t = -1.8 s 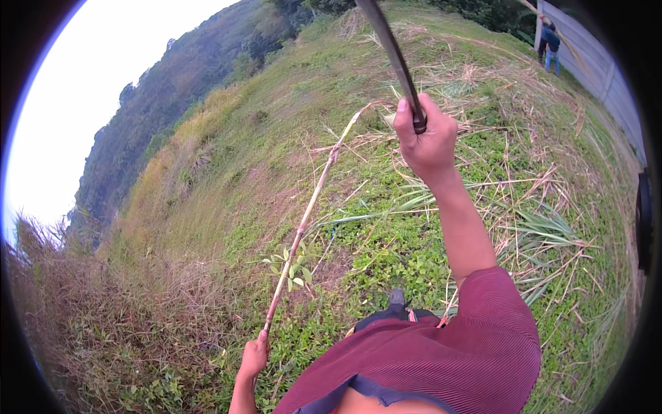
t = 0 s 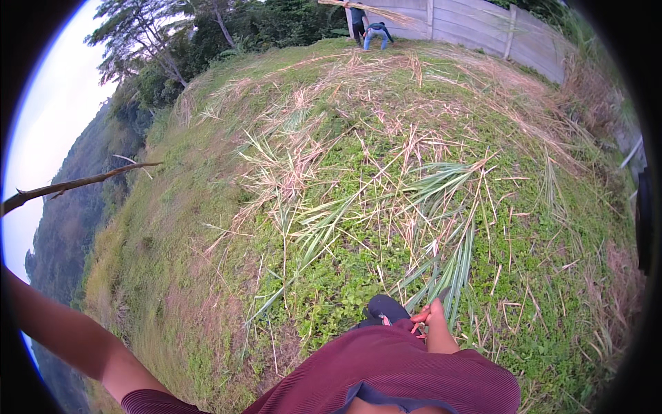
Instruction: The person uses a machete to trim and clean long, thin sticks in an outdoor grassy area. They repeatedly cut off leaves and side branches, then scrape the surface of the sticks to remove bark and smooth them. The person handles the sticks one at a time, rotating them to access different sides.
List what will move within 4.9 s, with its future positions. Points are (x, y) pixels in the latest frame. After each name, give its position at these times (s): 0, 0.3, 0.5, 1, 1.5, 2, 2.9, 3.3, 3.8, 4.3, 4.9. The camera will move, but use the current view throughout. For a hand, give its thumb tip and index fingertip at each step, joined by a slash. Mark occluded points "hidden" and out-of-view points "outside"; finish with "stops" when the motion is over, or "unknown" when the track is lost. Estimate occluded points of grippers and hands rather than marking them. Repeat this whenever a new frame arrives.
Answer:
machete with reddish-brown handle: (444, 295) (459, 258) (467, 234) (480, 179) (464, 91) (449, 77) (432, 61) (428, 50) (422, 36) stops
long thin cane stalk: hidden (195, 113) (279, 100) (358, 79) (384, 50) (399, 57) (402, 68) (408, 30) (425, 33) (431, 41) (426, 42)
right hand: (434, 299)/(429, 303) (451, 320)/(446, 322) (459, 302)/(453, 305) (472, 188)/(472, 196) (458, 93)/(455, 103) (437, 75)/(437, 78) (435, 66)/(436, 66) (433, 55)/(434, 56) (428, 41)/(426, 42) (431, 48)/(431, 48) (431, 47)/(429, 46)

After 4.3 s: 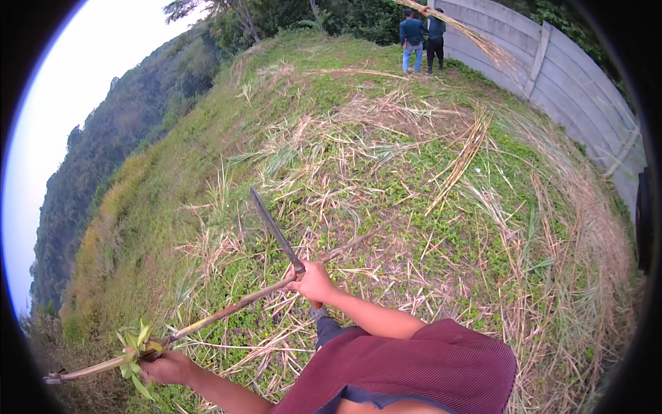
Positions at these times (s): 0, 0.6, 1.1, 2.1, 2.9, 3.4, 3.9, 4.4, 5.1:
machete with reddish-brown handle: (283, 242) (282, 230) (293, 232) (278, 278) (336, 254) (336, 259) (343, 254) (330, 263) (303, 289)
long thin cane stalk: (233, 307) (221, 299) (208, 323) (247, 283) (254, 293) (243, 310) (253, 334) (266, 317) (237, 338)
left hand: (134, 357)/(129, 343) (135, 381)/(144, 376) (80, 389)/(92, 377) (187, 293)/(214, 299) (139, 346)/(167, 349) (112, 380)/(136, 384) outside outside unknown
right hand: (285, 286)/(293, 278) (287, 279)/(296, 268) (300, 277)/(306, 265) (308, 299)/(317, 295) (345, 272)/(351, 274) (342, 275)/(349, 278) (351, 271)/(358, 273) (348, 277)/(354, 275) (331, 288)/(336, 283)

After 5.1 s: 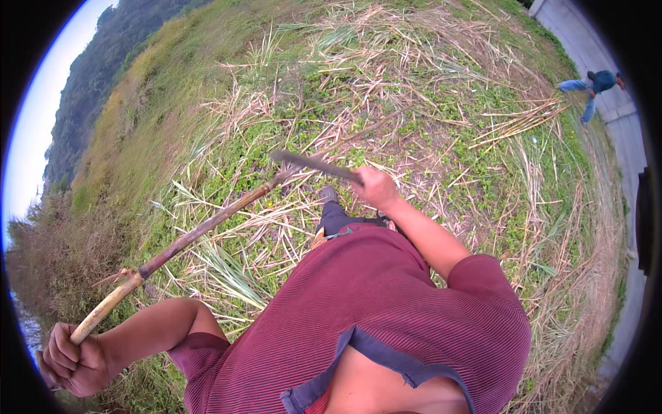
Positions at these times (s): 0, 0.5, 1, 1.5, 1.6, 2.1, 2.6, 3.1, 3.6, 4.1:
machete with reddish-brown handle: (326, 168) (347, 137) (351, 117) (344, 102) (335, 103) (366, 82) (382, 57) (399, 51) (374, 43) (378, 51)
long thin cane stalk: (233, 208) (243, 185) (243, 176) (258, 123) (257, 93) (290, 10) outside outside outside outside
right hand: (357, 177)/(365, 173) (343, 157)/(344, 171) (329, 126)/(334, 139) (342, 126)/(347, 138) (345, 127)/(351, 135) (369, 89)/(374, 97) (391, 68)/(392, 74) (398, 57)/(399, 65) (379, 51)/(381, 59) (376, 60)/(378, 66)

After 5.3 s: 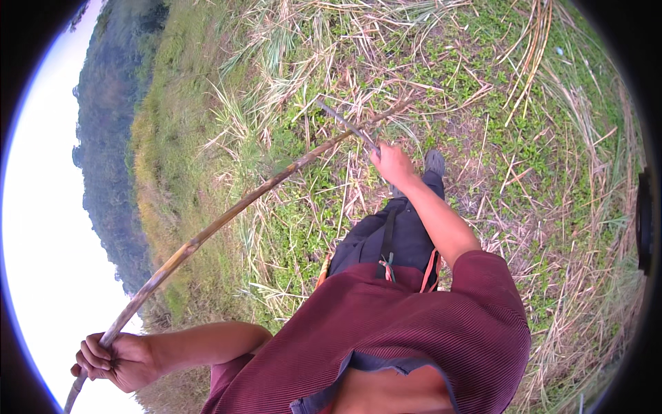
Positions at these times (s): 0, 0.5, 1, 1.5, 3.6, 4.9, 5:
machete with reddish-brown handle: (354, 128) (357, 134) (410, 128) (449, 153) (498, 180) (515, 164) (507, 160)
long thin cane stalk: (222, 220) (250, 204) (266, 208) (212, 125) (493, 224) (638, 252) (394, 51)
left hand: (85, 375)/(80, 371) (59, 365)/(53, 357) (65, 357)/(62, 350) (90, 209)/(99, 164) unknown
right hand: (376, 155)/(384, 157) (386, 148)/(392, 146) (411, 147)/(416, 150) (448, 158)/(455, 167) (467, 197)/(457, 207) (474, 222)/(475, 222) (478, 208)/(478, 209)

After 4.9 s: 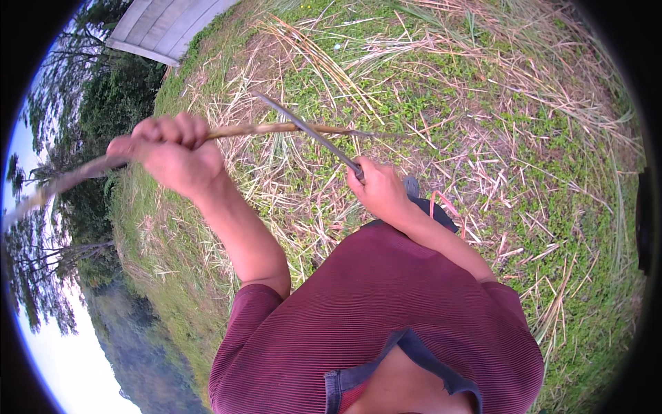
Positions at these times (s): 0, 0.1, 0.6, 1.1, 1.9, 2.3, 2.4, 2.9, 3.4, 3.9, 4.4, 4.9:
machete with reddish-brown handle: (321, 139) (335, 140) (320, 161) (298, 141) (242, 200) (293, 216) (282, 203) (222, 171) (220, 173) (259, 207) (182, 132) (197, 179)
long thin cane stalk: (228, 131) (210, 177) (235, 273) (301, 323) (301, 226) (296, 205) (289, 196) (267, 203) (270, 204) (281, 211) (263, 205) (260, 210)
left hand: (102, 173)/(151, 152) (79, 266)/(111, 240) (156, 401)/(167, 387) outside (361, 262)/(368, 264) (339, 246)/(355, 243) (331, 235)/(351, 233) (331, 241)/(346, 237) (358, 247)/(366, 246) (356, 259)/(373, 254) (355, 253)/(364, 247) (352, 259)/(367, 249)
right hand: (355, 173)/(362, 172) (365, 169)/(371, 169) (354, 175)/(360, 171) (300, 154)/(305, 165) (272, 214)/(279, 213) (298, 180)/(285, 179) (283, 157)/(271, 158) (245, 127)/(245, 121) (230, 131)/(230, 123) (259, 158)/(255, 155) (226, 121)/(226, 115) (224, 139)/(227, 128)

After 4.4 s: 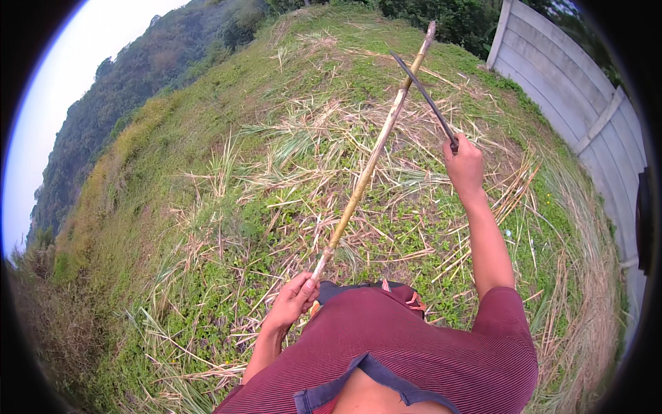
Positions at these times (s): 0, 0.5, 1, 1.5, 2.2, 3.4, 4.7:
machete with reddish-brown handle: (431, 106) (385, 125) (379, 158) (455, 61) (356, 176) (367, 172) (414, 110)
long thin cane stalk: (359, 191) (354, 189) (354, 193) (360, 178) (334, 195) (347, 213) (345, 208)
left hand: (315, 282)/(320, 288) (310, 280)/(319, 292) (313, 281)/(318, 284) (308, 290)/(313, 296) (300, 274)/(314, 285) (308, 284)/(318, 300) (312, 262)/(322, 276)
right hand: (441, 152)/(446, 153) (424, 154)/(435, 158) (427, 171)/(436, 168) (475, 99)/(483, 102) (405, 174)/(415, 171) (420, 146)/(424, 141) (430, 147)/(437, 145)

